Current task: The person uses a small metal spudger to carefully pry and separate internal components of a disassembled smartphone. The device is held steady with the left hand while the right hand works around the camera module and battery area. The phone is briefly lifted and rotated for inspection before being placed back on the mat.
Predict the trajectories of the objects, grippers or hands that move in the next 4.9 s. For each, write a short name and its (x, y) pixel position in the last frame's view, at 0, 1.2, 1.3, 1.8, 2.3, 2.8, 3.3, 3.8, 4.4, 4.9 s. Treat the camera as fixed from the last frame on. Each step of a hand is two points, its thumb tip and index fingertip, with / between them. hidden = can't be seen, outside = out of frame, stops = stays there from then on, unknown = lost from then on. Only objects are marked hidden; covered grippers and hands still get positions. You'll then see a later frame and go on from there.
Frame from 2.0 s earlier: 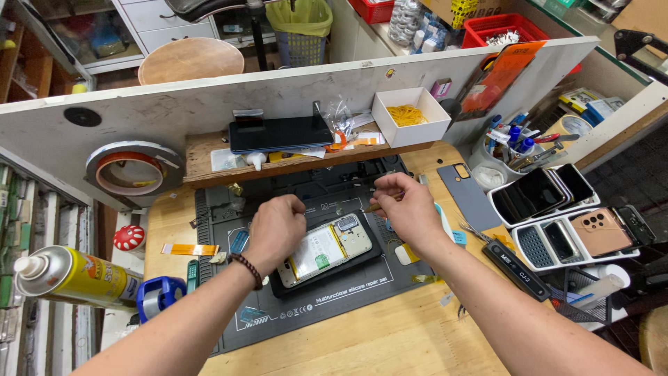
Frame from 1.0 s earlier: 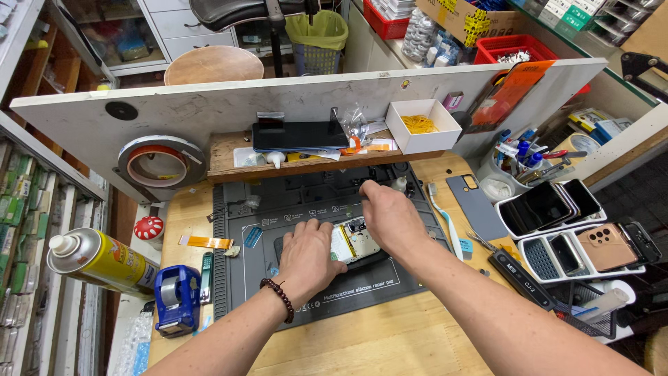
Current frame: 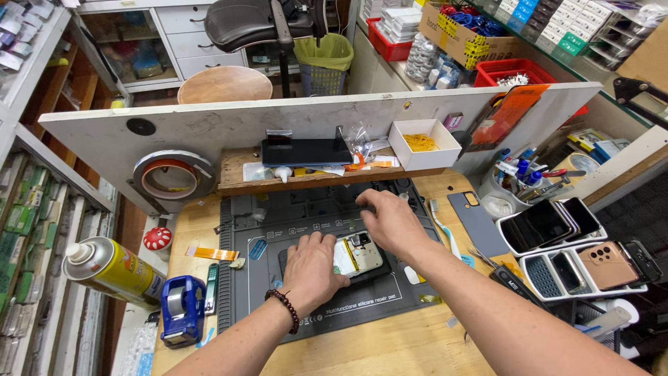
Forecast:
small brass-colored metal spudger: (367, 209) (375, 223) (383, 222) (407, 229) (394, 245) (382, 252) (351, 243) hidden hidden (383, 232)
left hand: (347, 285)/(334, 245) (327, 238)/(326, 237) (314, 229)/(316, 226) (313, 222)/(314, 215) (343, 273)/(326, 226) (343, 285)/(327, 245) (345, 283)/(331, 245) (344, 284)/(330, 243) (345, 284)/(330, 245) (348, 282)/(333, 229)
right hand: (368, 215)/(365, 204) (370, 223)/(366, 210) (379, 221)/(375, 207) (404, 227)/(401, 215) (392, 243)/(387, 233) (377, 247)/(375, 237) (349, 254)/(351, 244) (359, 246)/(343, 240) (362, 244)/(350, 238) (379, 236)/(372, 227)

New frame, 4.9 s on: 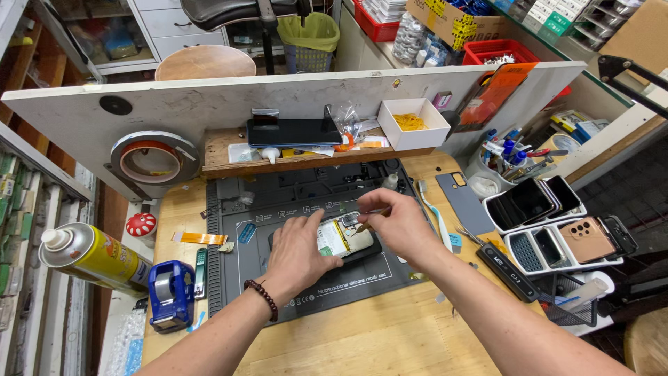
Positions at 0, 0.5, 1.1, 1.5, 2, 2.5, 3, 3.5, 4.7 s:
small brass-colored metal spudger: (372, 213) (366, 223) (346, 225) (346, 227) (372, 224) (381, 230) (378, 228) (356, 223) (373, 222)
left hand: (337, 264)/(321, 212) (339, 257)/(336, 236) (339, 259)/(336, 235) (339, 258)/(338, 232) (339, 258)/(336, 232) (338, 259)/(334, 232) (338, 259)/(334, 231) (340, 260)/(333, 222) (340, 259)/(333, 222)
right hand: (367, 218)/(360, 209) (366, 227)/(357, 217) (353, 227)/(346, 219) (353, 231)/(346, 224) (377, 223)/(365, 212) (383, 227)/(375, 215) (377, 228)/(377, 219) (364, 220)/(358, 213) (374, 223)/(364, 211)

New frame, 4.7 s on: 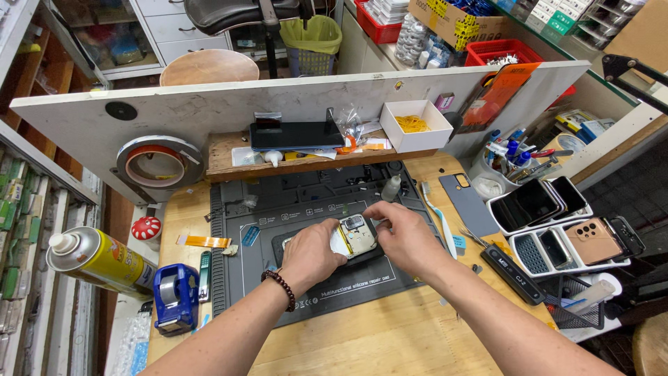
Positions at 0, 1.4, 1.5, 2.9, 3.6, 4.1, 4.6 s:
small brass-colored metal spudger: (377, 225) (382, 226) (372, 228) (401, 225) (375, 234) (353, 223) (358, 235)
left hand: (344, 261)/(336, 224) (349, 257)/(335, 236) (346, 252)/(335, 241) (321, 243)/(309, 220) (337, 269)/(316, 227) stops
right hand: (377, 225)/(368, 214) (385, 215)/(381, 205) (375, 217)/(370, 207) (400, 214)/(399, 206) (374, 223)/(370, 217) (351, 228)/(354, 223) (360, 234)/(340, 223)

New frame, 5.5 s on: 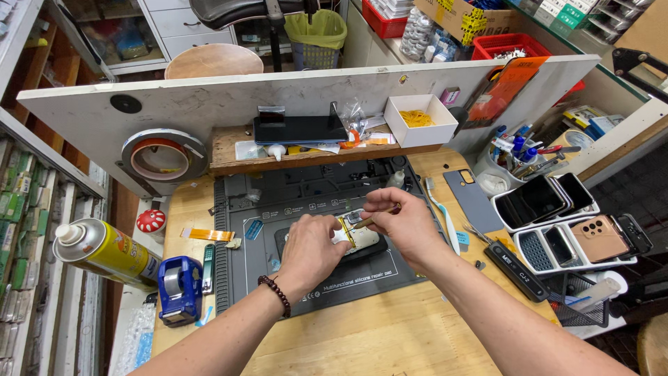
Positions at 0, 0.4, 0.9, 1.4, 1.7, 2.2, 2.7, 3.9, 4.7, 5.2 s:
opened white smartphone: (335, 236) (331, 242) (331, 242) (331, 242) (334, 234) (332, 241) (323, 223) (333, 236) stops
small brass-colored metal spudger: (374, 218) (396, 215) (432, 237) (422, 229) (415, 237) (415, 258) (416, 291) (384, 219) (374, 216) (354, 222)
left hand: (347, 246)/(338, 230) (314, 211)/(316, 208) (304, 202)/(307, 195) (301, 202)/(301, 199) (346, 256)/(323, 228) (343, 237)/(330, 217) (314, 228)/(319, 224) (353, 262)/(331, 229) (353, 262)/(332, 229) (350, 266)/(336, 228)
right hand: (371, 214)/(367, 200) (395, 208)/(392, 198) (435, 228)/(430, 219) (420, 220)/(421, 211) (415, 226)/(416, 209) (407, 226)/(402, 211) (379, 235)/(372, 246) (383, 214)/(385, 204) (375, 212)/(372, 202) (359, 225)/(345, 214)

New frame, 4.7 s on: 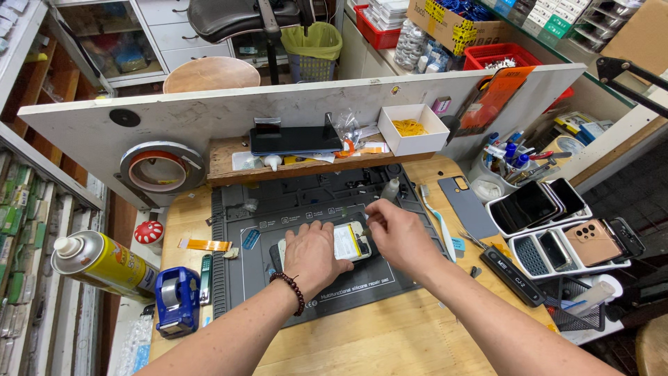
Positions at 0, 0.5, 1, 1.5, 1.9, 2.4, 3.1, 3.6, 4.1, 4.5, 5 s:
small brass-colored metal spudger: (371, 223) (351, 230) hidden hidden hidden (368, 221) (369, 232) (368, 224) (367, 228) (372, 226) (372, 226)
left hand: (350, 270)/(329, 237) (348, 274)/(333, 236) (349, 276)/(333, 240) (349, 276)/(330, 241) (349, 276)/(329, 241) (352, 251)/(342, 230) (346, 257)/(347, 243) stops
right hand: (371, 220)/(368, 210) (356, 233)/(341, 222) (349, 236)/(341, 231) (357, 230)/(342, 217) (359, 224)/(345, 215) (363, 229)/(358, 213) (371, 223)/(367, 212) (368, 225)/(366, 213) stops

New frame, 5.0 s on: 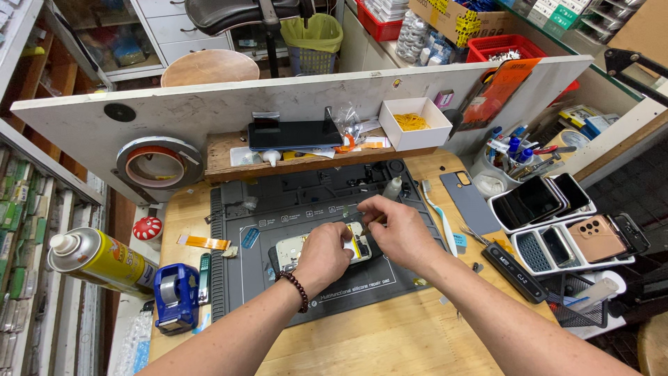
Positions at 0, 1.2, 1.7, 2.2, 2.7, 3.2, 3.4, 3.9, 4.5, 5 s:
small brass-colored metal spudger: (373, 221) (374, 223) (369, 215) (357, 218) (356, 215) (369, 216) (375, 216) (379, 209) (370, 205) (357, 211)
left hand: (348, 254)/(347, 239) (348, 254)/(347, 239) (348, 254)/(347, 239) (348, 255)/(346, 228) (348, 254)/(346, 231) (348, 253)/(347, 230) (350, 253)/(348, 229) (349, 239)/(345, 240) (349, 243)/(347, 242) (306, 210)/(311, 204)
right hand: (373, 223)/(362, 209) (381, 219)/(369, 205) (371, 216)/(365, 205) (367, 217)/(348, 204) (367, 220)/(345, 210) (373, 220)/(354, 204) (381, 214)/(366, 199) (381, 205)/(376, 190) (364, 210)/(367, 200) (362, 212)/(344, 200)

